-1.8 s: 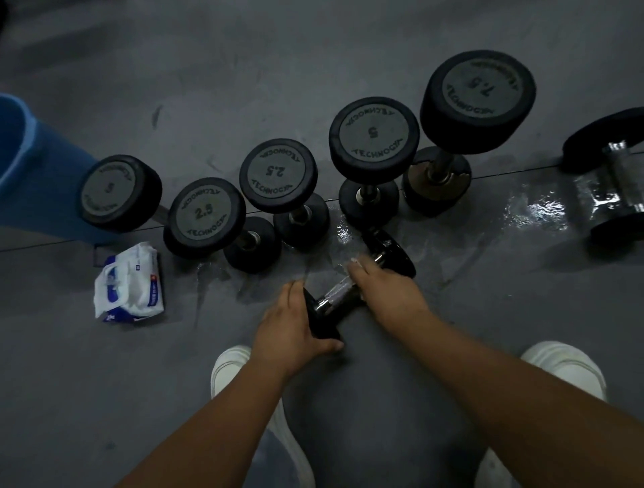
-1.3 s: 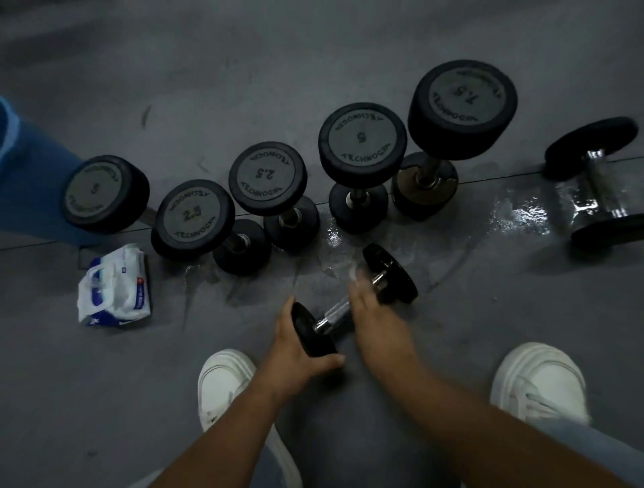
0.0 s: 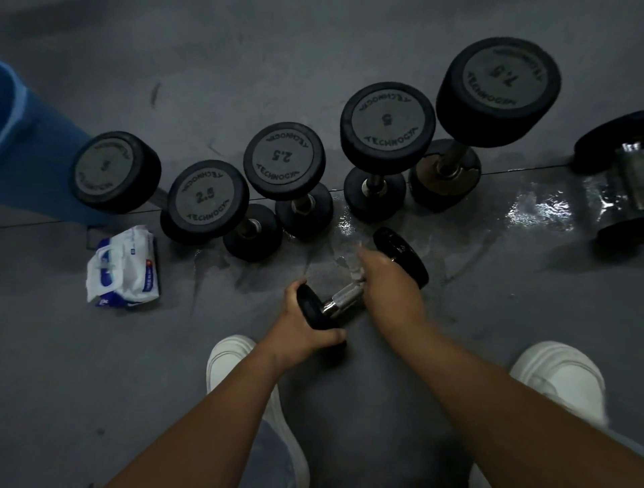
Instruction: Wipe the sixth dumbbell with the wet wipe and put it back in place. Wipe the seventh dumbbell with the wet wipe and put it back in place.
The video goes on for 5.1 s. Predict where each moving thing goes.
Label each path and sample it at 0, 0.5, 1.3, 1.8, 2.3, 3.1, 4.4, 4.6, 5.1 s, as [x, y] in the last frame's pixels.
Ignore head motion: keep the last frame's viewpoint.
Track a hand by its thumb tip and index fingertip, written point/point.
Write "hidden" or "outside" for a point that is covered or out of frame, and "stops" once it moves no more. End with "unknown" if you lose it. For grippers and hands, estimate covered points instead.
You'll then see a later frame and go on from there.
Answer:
black 2.5 dumbbell: [359, 286] [361, 287] [458, 269] [479, 266] [609, 162] [556, 172] [547, 173] stops
black dumbbell with chrome handle: [632, 178] [632, 178] [632, 178] [632, 178] [632, 178] [632, 178] [572, 265] [487, 314] [407, 309]
white wet wipe: [356, 268] [363, 269] [577, 224] [563, 263] outside outside [558, 300] [538, 324] [390, 327]
left hand: [347, 338]/[307, 280] [350, 336]/[309, 281] [499, 299]/[501, 205] [528, 305]/[550, 219] outside [629, 193]/outside [553, 302]/[548, 310] [450, 343]/[447, 349] [368, 377]/[353, 291]
right hand: [368, 272]/[357, 265] [367, 284]/[354, 271] [601, 247]/[590, 232] [586, 288]/[575, 271] outside outside [619, 288]/[600, 281] [541, 315]/[525, 315] [403, 314]/[387, 317]

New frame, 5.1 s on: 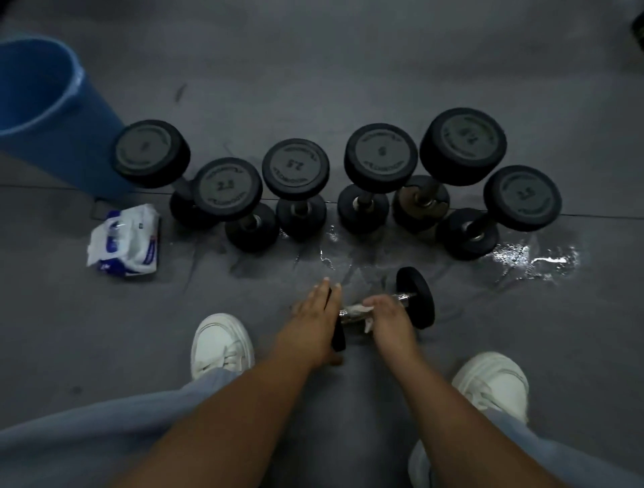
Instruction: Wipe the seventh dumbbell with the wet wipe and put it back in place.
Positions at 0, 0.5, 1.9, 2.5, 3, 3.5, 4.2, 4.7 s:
black dumbbell with chrome handle: [377, 307] [378, 300] [373, 283] [378, 296] [384, 321] [384, 313] [383, 308] [383, 302]
white wet wipe: [362, 315] [340, 301] [339, 280] hidden hidden [353, 298] [359, 305] hidden
left hand: [338, 357]/[335, 284] [348, 335]/[333, 275] [335, 315]/[328, 254] [351, 352]/[332, 290] [341, 338]/[347, 279] [338, 337]/[347, 273] [348, 342]/[343, 281] [351, 340]/[344, 270]
right hand: [375, 305]/[361, 307] [350, 334]/[339, 303] [345, 323]/[336, 285] [346, 304]/[343, 305] [349, 330]/[348, 301] [351, 327]/[344, 301] [345, 344]/[341, 306] [348, 313]/[348, 303]

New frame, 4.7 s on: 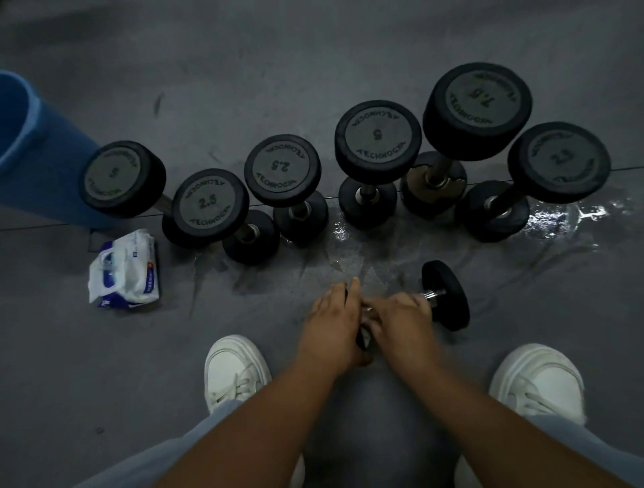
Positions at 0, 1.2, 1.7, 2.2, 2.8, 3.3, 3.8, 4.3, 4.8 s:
white wet wipe: hidden [366, 323] [370, 319] [371, 322] [371, 328] [365, 307] [365, 304] [366, 308] [366, 310]
left hand: [371, 353]/[354, 275] [372, 344]/[354, 277] [362, 342]/[354, 285] [363, 341]/[357, 290] [362, 342]/[358, 288] [362, 343]/[358, 289] [364, 346]/[359, 288] [366, 349]/[358, 285] [367, 341]/[353, 270]
right hand: [365, 323]/[363, 311] [366, 326]/[361, 323] [361, 317]/[362, 315] [366, 310]/[353, 312] [357, 321]/[368, 323] [357, 304]/[365, 311] [356, 298]/[362, 309] [358, 317]/[363, 320] [357, 315]/[358, 319]

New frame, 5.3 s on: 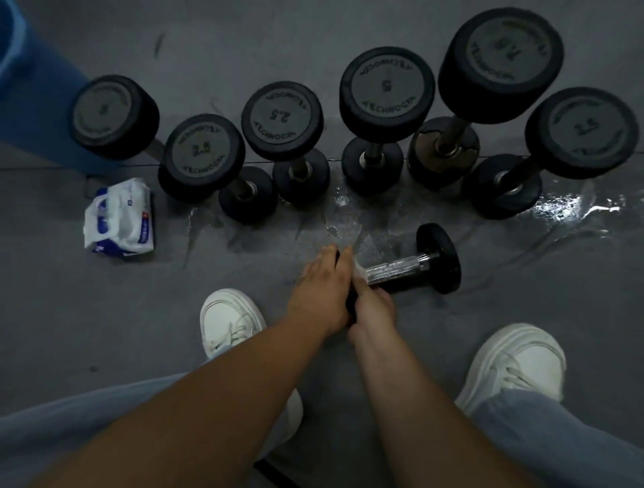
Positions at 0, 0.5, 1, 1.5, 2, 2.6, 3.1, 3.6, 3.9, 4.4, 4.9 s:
black dumbbell with chrome handle: [396, 270] [396, 269] [395, 265] [390, 264] [391, 264] [381, 253] [382, 252] [388, 291] [389, 278] [387, 274] [349, 280]
white wet wipe: [359, 271] [359, 271] [352, 264] [363, 277] [349, 264] [358, 278] [351, 261] [357, 305] [354, 285] [353, 283] [379, 297]
left hand: [353, 299]/[349, 245] [360, 307]/[349, 246] [356, 305]/[349, 239] [363, 319]/[333, 243] [365, 313]/[334, 246] [349, 302]/[330, 233] [350, 301]/[330, 233] [349, 328]/[330, 259] [356, 326]/[336, 249] [351, 320]/[338, 248] [312, 317]/[308, 246]
right hand: [351, 273]/[355, 279] [351, 272]/[353, 277] [345, 267]/[350, 267] [353, 277]/[357, 280] [344, 271]/[352, 273] [350, 297]/[342, 271] [340, 259]/[339, 264] [349, 307]/[345, 306] [345, 286]/[345, 291] [341, 283]/[350, 283] [379, 293]/[382, 291]

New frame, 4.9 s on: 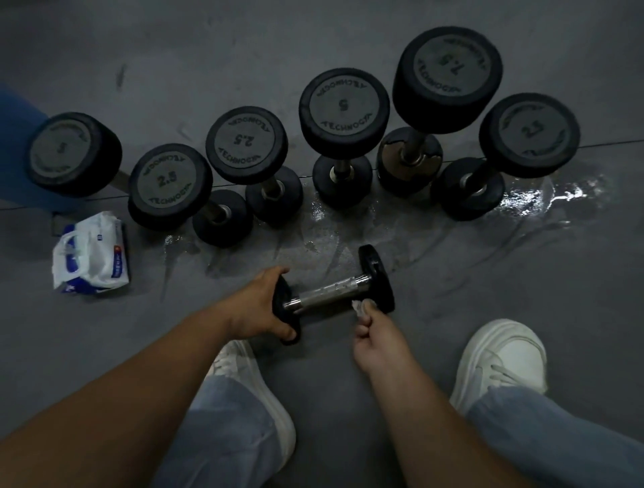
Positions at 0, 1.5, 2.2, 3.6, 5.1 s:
white wet wipe: [361, 308] [354, 300] [354, 304] [363, 315] [358, 281]
left hand: [295, 336]/[286, 265] [297, 339]/[298, 270] stops
right hand: [361, 304]/[364, 302] [360, 286]/[347, 296] [354, 297]/[355, 296] [359, 307]/[360, 308] [358, 275]/[351, 281]

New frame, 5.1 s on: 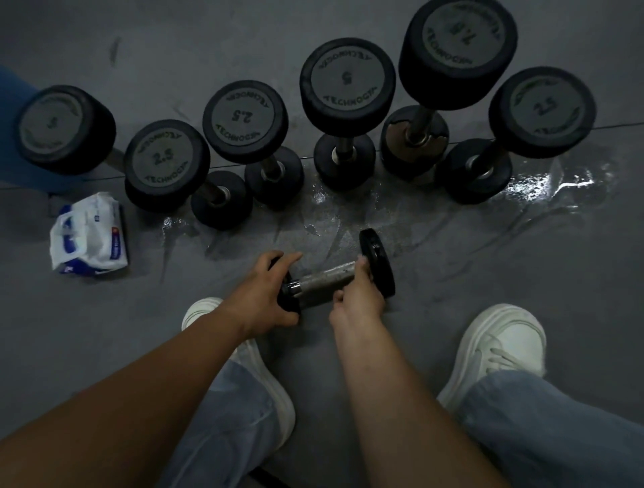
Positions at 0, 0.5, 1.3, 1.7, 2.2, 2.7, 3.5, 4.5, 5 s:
white wet wipe: [359, 265] [354, 282] [343, 270] [345, 274] [340, 307] [352, 279] [344, 261] [345, 277] [359, 268]
right hand: [359, 258]/[351, 264] [347, 287]/[356, 273] [357, 246]/[347, 255] [355, 258]/[347, 265] [349, 291]/[342, 288] [354, 273]/[358, 274] [358, 247]/[348, 261] [354, 284]/[359, 275] [353, 263]/[353, 258]

